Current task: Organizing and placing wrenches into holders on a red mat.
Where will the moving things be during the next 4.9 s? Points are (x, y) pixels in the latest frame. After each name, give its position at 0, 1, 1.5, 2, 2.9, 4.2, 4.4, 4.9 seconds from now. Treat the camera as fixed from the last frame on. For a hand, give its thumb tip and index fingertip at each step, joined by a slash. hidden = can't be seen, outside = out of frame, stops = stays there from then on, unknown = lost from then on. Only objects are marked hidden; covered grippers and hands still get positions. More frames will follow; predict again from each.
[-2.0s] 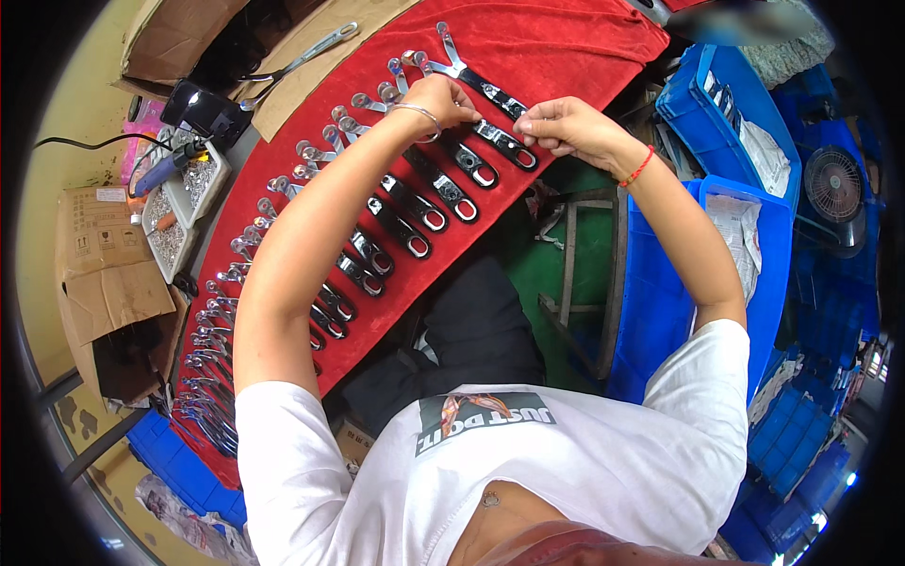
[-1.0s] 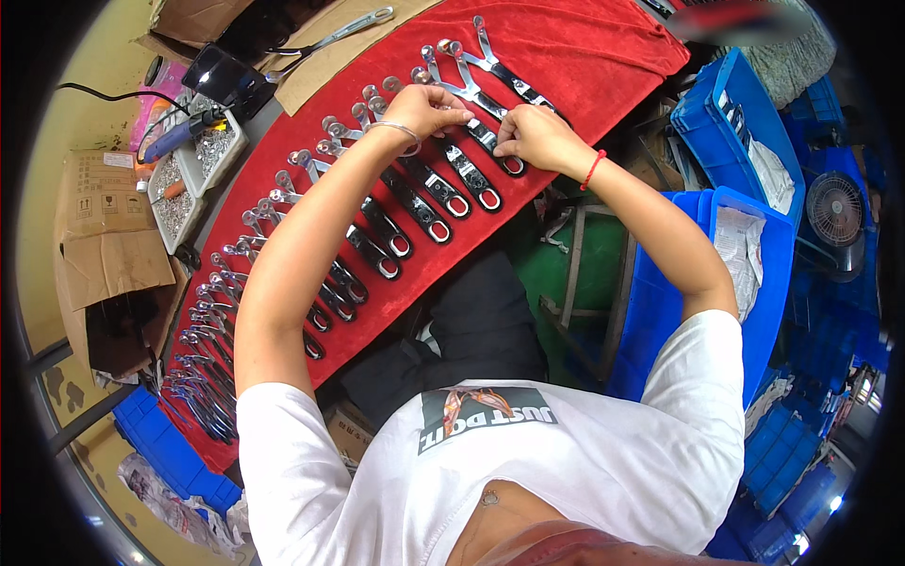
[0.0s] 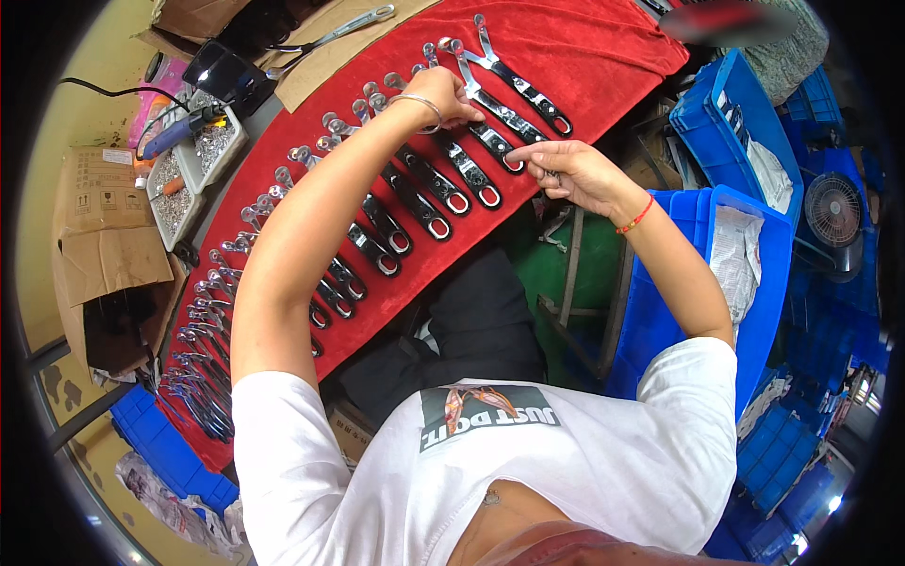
handful of small metal parts: (550, 174) (535, 177) (517, 158) (514, 156) (508, 153) (478, 158) (473, 160) (466, 165)
left hand: (479, 119)/(459, 116) (455, 131)/(457, 129) (452, 139)/(449, 135) (399, 126)/(408, 125) (421, 160)/(418, 151) (416, 173)/(407, 171) stops
right hand: (534, 156)/(511, 158) (507, 159)/(493, 159) (485, 174)/(493, 172) (475, 187)/(492, 175) (476, 168)/(488, 172) (452, 177)/(456, 175) (449, 180)/(460, 175) (450, 190)/(461, 178)

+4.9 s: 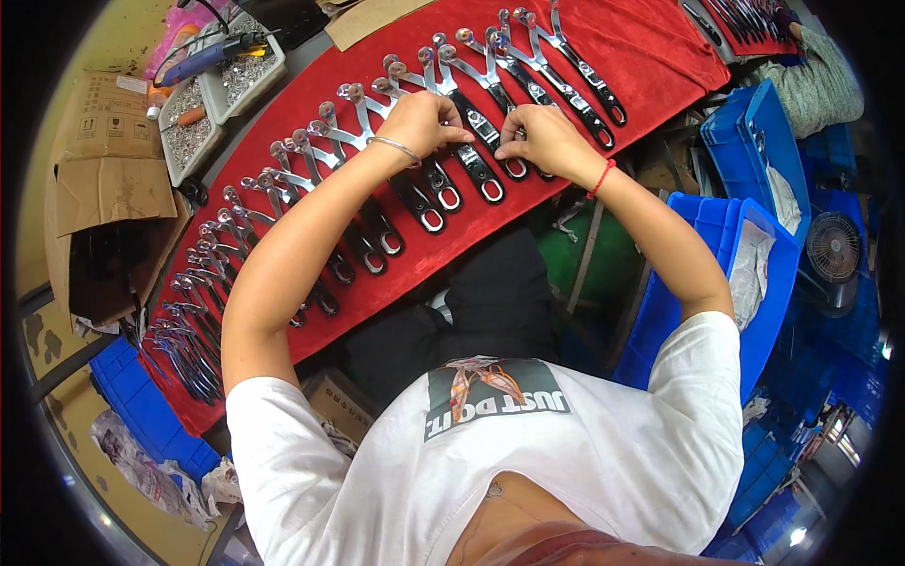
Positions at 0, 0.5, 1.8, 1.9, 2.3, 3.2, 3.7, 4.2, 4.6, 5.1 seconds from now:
handful of small metal parts: (519, 134) (544, 142) (533, 160) (532, 165) (514, 148) (527, 180) (535, 199) (527, 178) (507, 177) (483, 175)
left hand: (467, 139)/(450, 135) (455, 131)/(446, 127) (417, 145)/(404, 141) (417, 143)/(403, 141) (416, 142)/(408, 138) (377, 139)/(388, 146) (357, 139)/(362, 137) (400, 171)/(386, 163) (376, 151)/(362, 145) (367, 154)/(356, 152)
right hand: (499, 156)/(511, 147) (514, 117)/(500, 130) (498, 140)/(492, 149) (500, 144)/(494, 150) (486, 166)/(494, 162) (509, 155)/(491, 157) (523, 164)/(507, 167) (490, 181)/(486, 179) (445, 178)/(450, 168) (445, 161)/(444, 163)

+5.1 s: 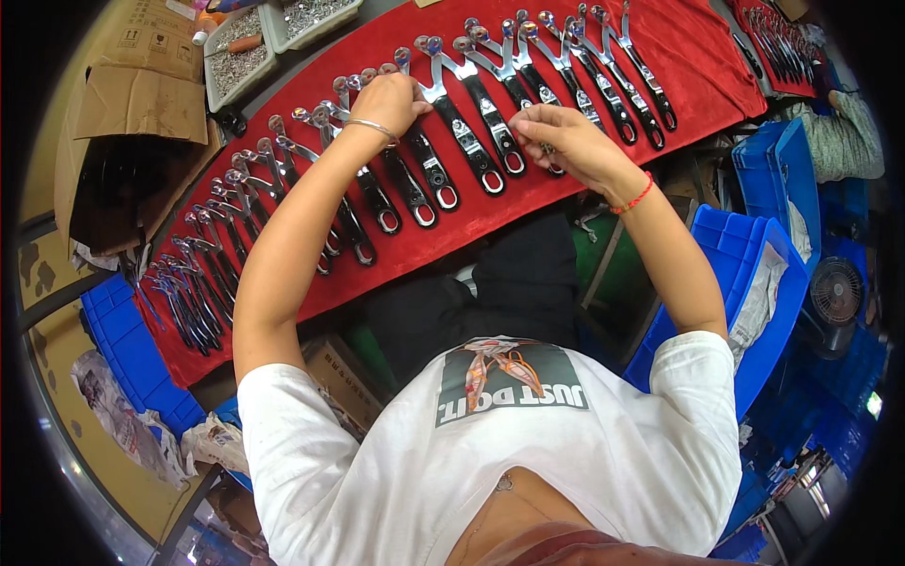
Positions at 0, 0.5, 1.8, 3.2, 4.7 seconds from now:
handful of small metal parts: (547, 149) (540, 169) (539, 195) (531, 156) hidden
left hand: (428, 111)/(415, 107) (416, 142)/(410, 134) (421, 133)/(418, 124) (424, 133)/(421, 124) (424, 120)/(427, 118)
right hand: (515, 128)/(509, 131) (525, 141)/(509, 146) (517, 174)/(506, 168) (493, 167)/(506, 167) (537, 163)/(510, 171)

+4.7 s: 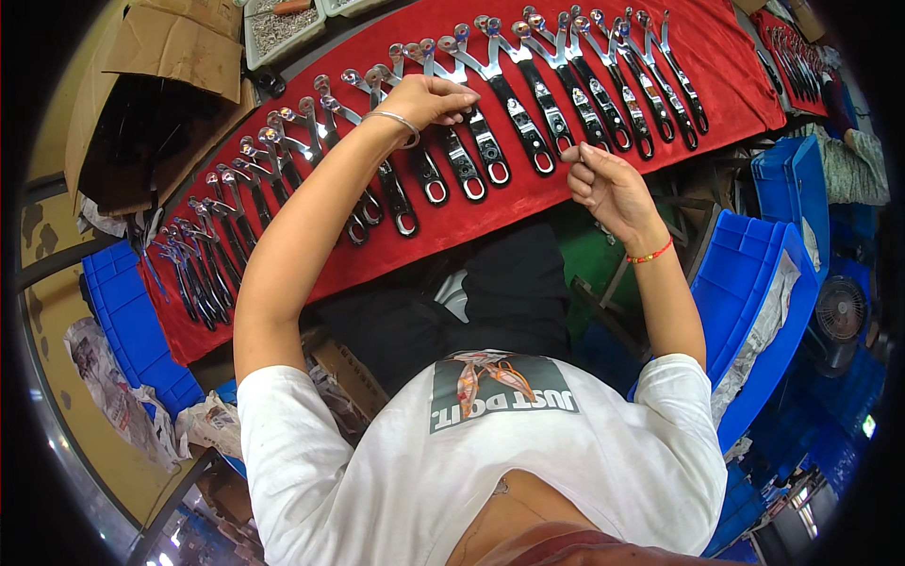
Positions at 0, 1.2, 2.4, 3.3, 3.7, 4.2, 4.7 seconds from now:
left hand: (472, 99)/(472, 99) (433, 99)/(442, 97) (446, 134)/(440, 124) (409, 115)/(414, 113) (412, 134)/(405, 123) (404, 128)/(404, 120) (351, 118)/(365, 114)
right hand: (585, 147)/(558, 153) (489, 157)/(499, 148) (498, 153)/(501, 141) (486, 123)/(482, 125) (490, 139)/(491, 147) (477, 153)/(477, 152) (468, 168)/(480, 155)

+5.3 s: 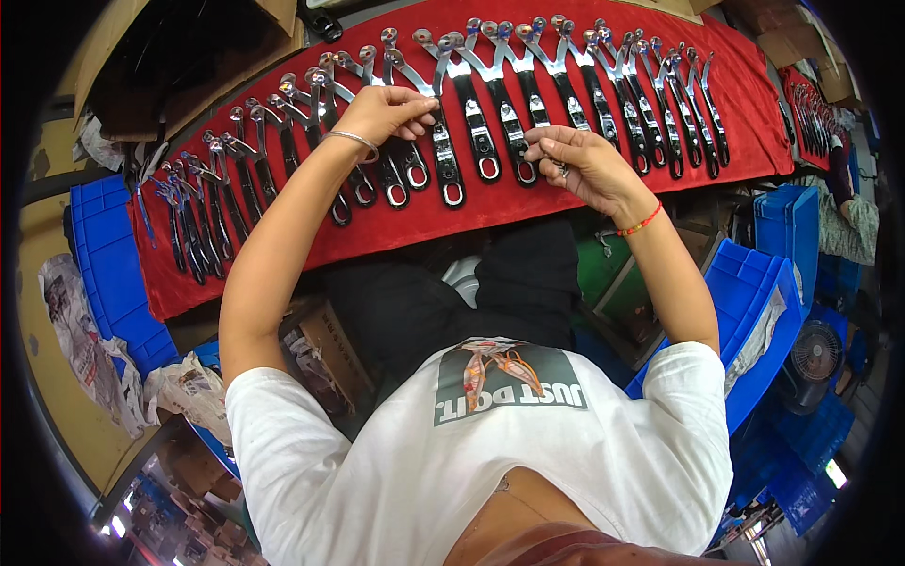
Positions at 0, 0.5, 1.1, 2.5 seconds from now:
handful of small metal parts: (561, 168) (560, 169) hidden (533, 202)
left hand: (431, 102)/(433, 107) (440, 134)/(428, 125) (429, 110)/(432, 105) (400, 115)/(391, 110)
right hand: (544, 139)/(525, 138) (523, 139)/(516, 143) (484, 154)/(488, 142) (529, 172)/(511, 169)

